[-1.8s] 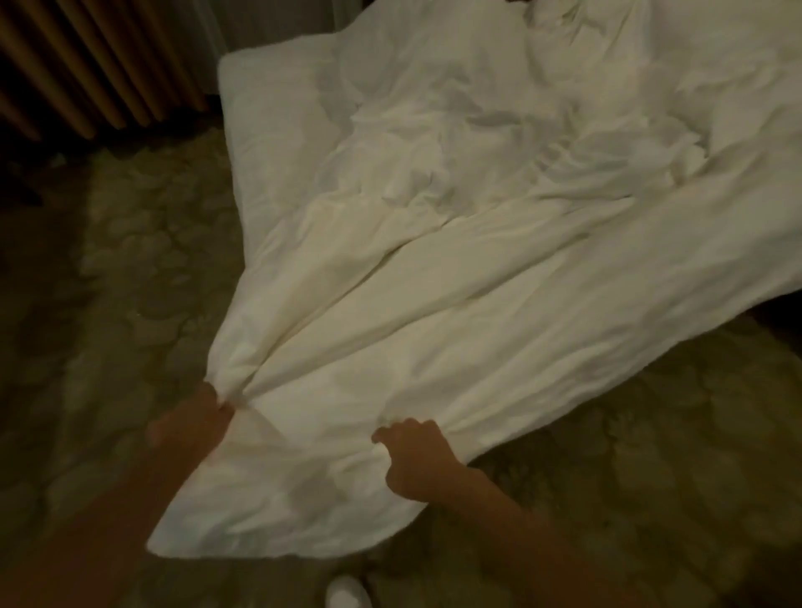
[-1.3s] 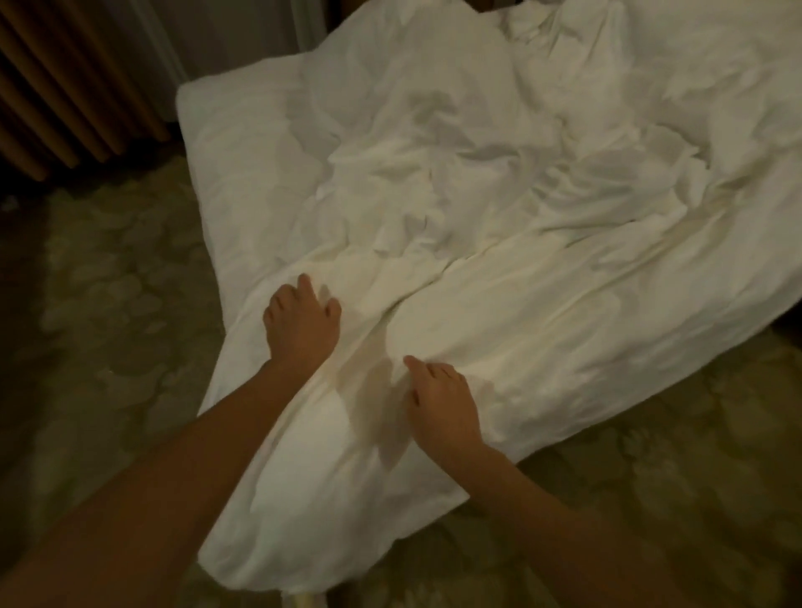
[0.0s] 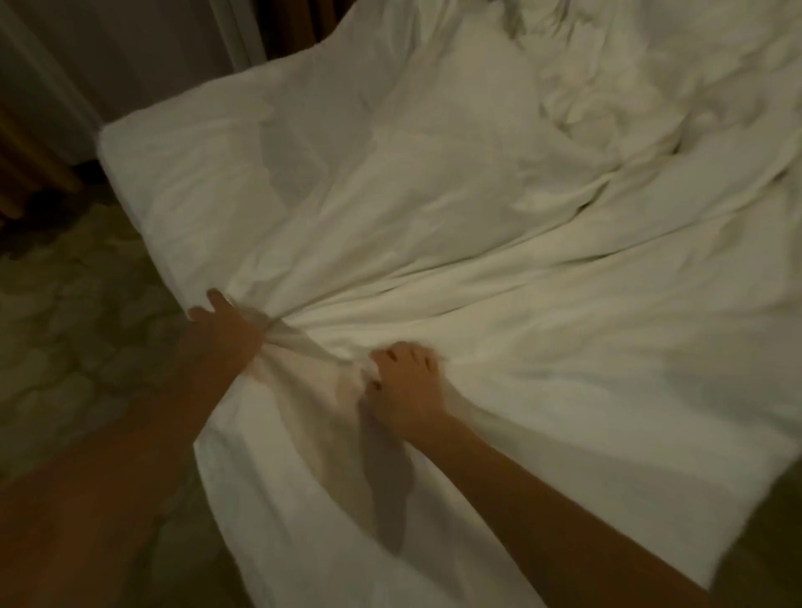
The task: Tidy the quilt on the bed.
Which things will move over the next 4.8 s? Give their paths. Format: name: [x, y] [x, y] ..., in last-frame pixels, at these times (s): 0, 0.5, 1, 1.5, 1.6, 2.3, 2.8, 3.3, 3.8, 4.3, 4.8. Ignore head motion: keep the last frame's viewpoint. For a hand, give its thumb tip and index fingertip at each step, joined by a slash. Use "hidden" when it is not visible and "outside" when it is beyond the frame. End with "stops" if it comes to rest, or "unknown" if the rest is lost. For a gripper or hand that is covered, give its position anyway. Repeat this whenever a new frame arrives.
white quilt: [526, 263] [579, 230] [797, 124] outside outside outside outside outside outside outside [716, 98]
left hand: [248, 313]/[211, 295] [536, 349]/[521, 347] [780, 204]/[764, 220] outside outside outside outside outside outside outside [758, 142]/[736, 132]
right hand: [375, 376]/[376, 353] [520, 388]/[507, 355] outside outside outside outside outside outside outside outside [774, 142]/[749, 134]

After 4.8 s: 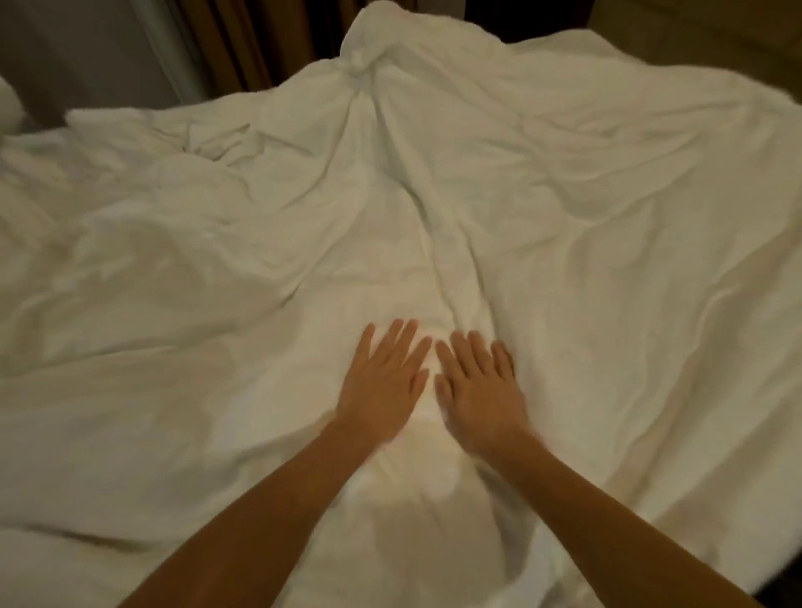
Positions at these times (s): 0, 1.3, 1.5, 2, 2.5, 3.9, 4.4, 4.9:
white quilt: [376, 288] [563, 228] [583, 228] [653, 223] [723, 215] outside [794, 215] [786, 213]
left hand: [419, 369]/[419, 340] [548, 282]/[544, 254] [663, 298]/[672, 275] [730, 289]/[744, 268] outside outside outside outside
right hand: [444, 378]/[451, 347] [717, 327]/[737, 318] [679, 303]/[682, 288] [744, 300]/[747, 284] outside outside outside outside

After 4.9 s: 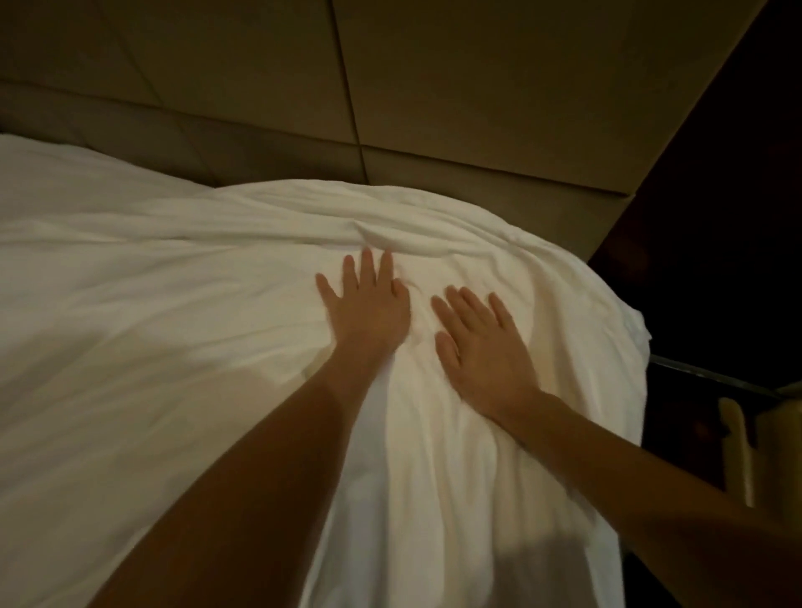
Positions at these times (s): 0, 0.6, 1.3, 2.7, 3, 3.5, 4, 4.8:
white quilt: [276, 376] [268, 397] [211, 421] [211, 421] [211, 421] [211, 421] outside outside
left hand: [397, 278]/[384, 247] [391, 364]/[385, 335] [366, 590]/[373, 525] outside outside unknown
right hand: [446, 329]/[442, 292] [526, 345]/[540, 312] [443, 602]/[441, 531] outside outside outside outside outside

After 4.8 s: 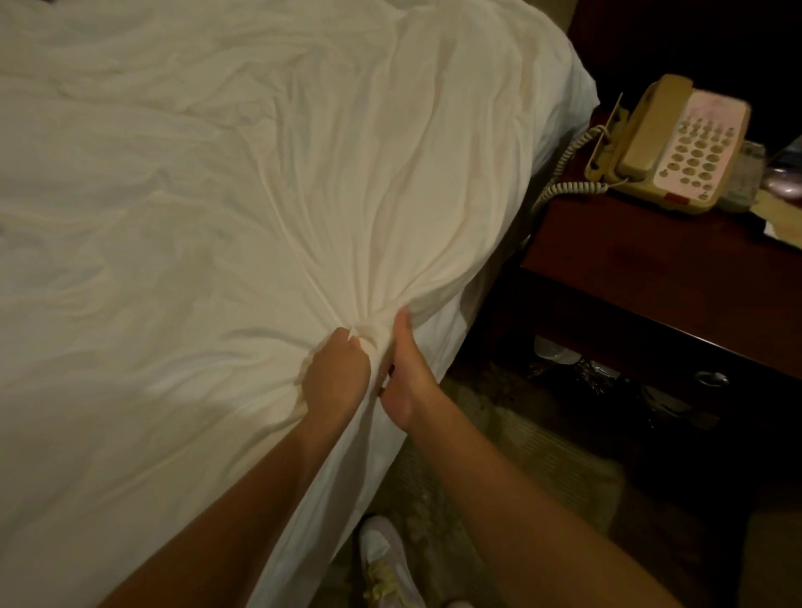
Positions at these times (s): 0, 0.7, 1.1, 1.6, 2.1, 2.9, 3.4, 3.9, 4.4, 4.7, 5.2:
white quilt: [226, 251] [220, 252] [174, 256] [174, 256] [21, 364] [27, 386] outside outside [155, 361] stops
left hand: [344, 333]/[345, 337] [367, 360]/[370, 354] [154, 437]/[132, 408] [107, 487]/[106, 458] [107, 543]/[109, 544] [9, 447]/[26, 446] outside/[14, 491] outside outside outside outside
right hand: [397, 309]/[367, 331] [402, 353]/[421, 327] [345, 394]/[350, 347] [212, 440]/[208, 392] [141, 475]/[159, 443] [195, 555]/[165, 470] [20, 516]/[56, 463] outside/[58, 548] outside outside outside

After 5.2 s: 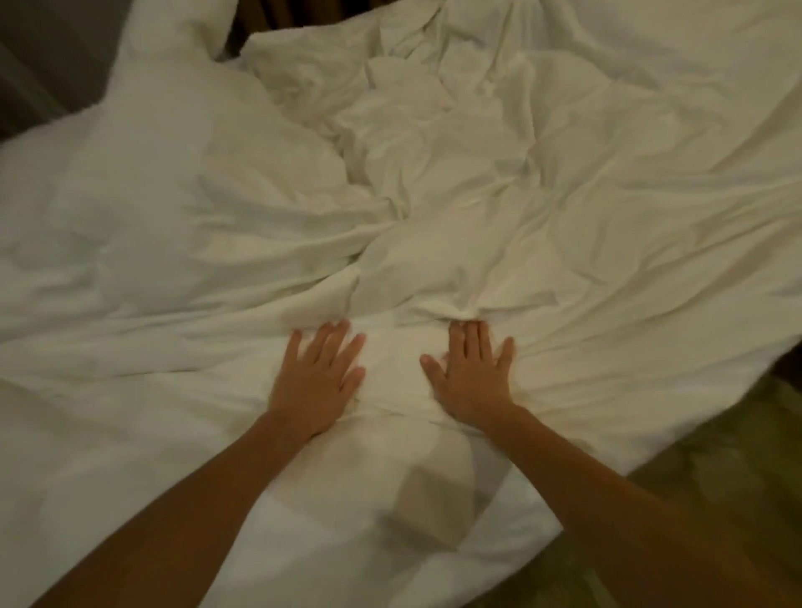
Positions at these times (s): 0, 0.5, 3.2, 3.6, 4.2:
white quilt: [426, 251] [426, 251] [269, 110] [239, 97] [196, 78]
left hand: [357, 367]/[352, 342] [204, 410]/[220, 378] [154, 77]/[160, 83] unknown
right hand: [424, 354]/[458, 320] [199, 445]/[231, 409] unknown

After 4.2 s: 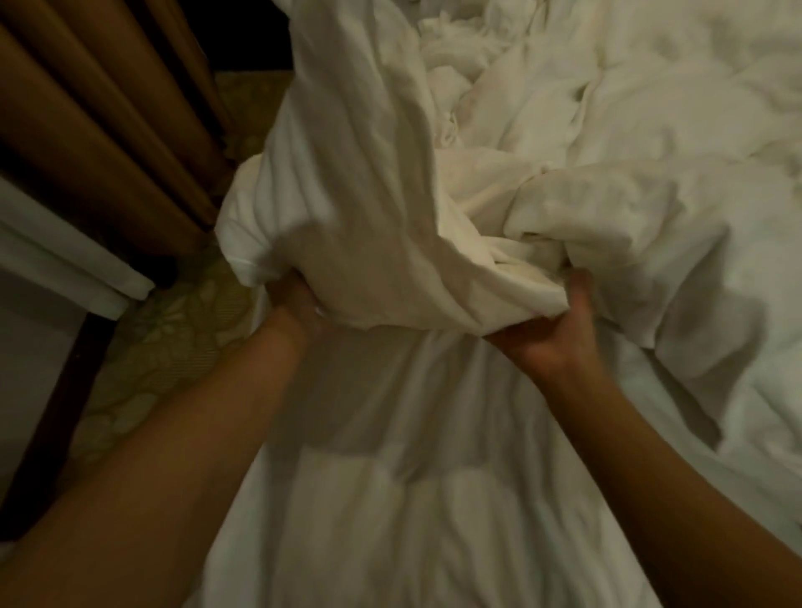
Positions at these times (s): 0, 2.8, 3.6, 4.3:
white quilt: [564, 176] [618, 458] [728, 517] outside
left hand: [309, 271]/[313, 276] outside outside outside
right hand: [559, 258]/[505, 260] outside outside outside

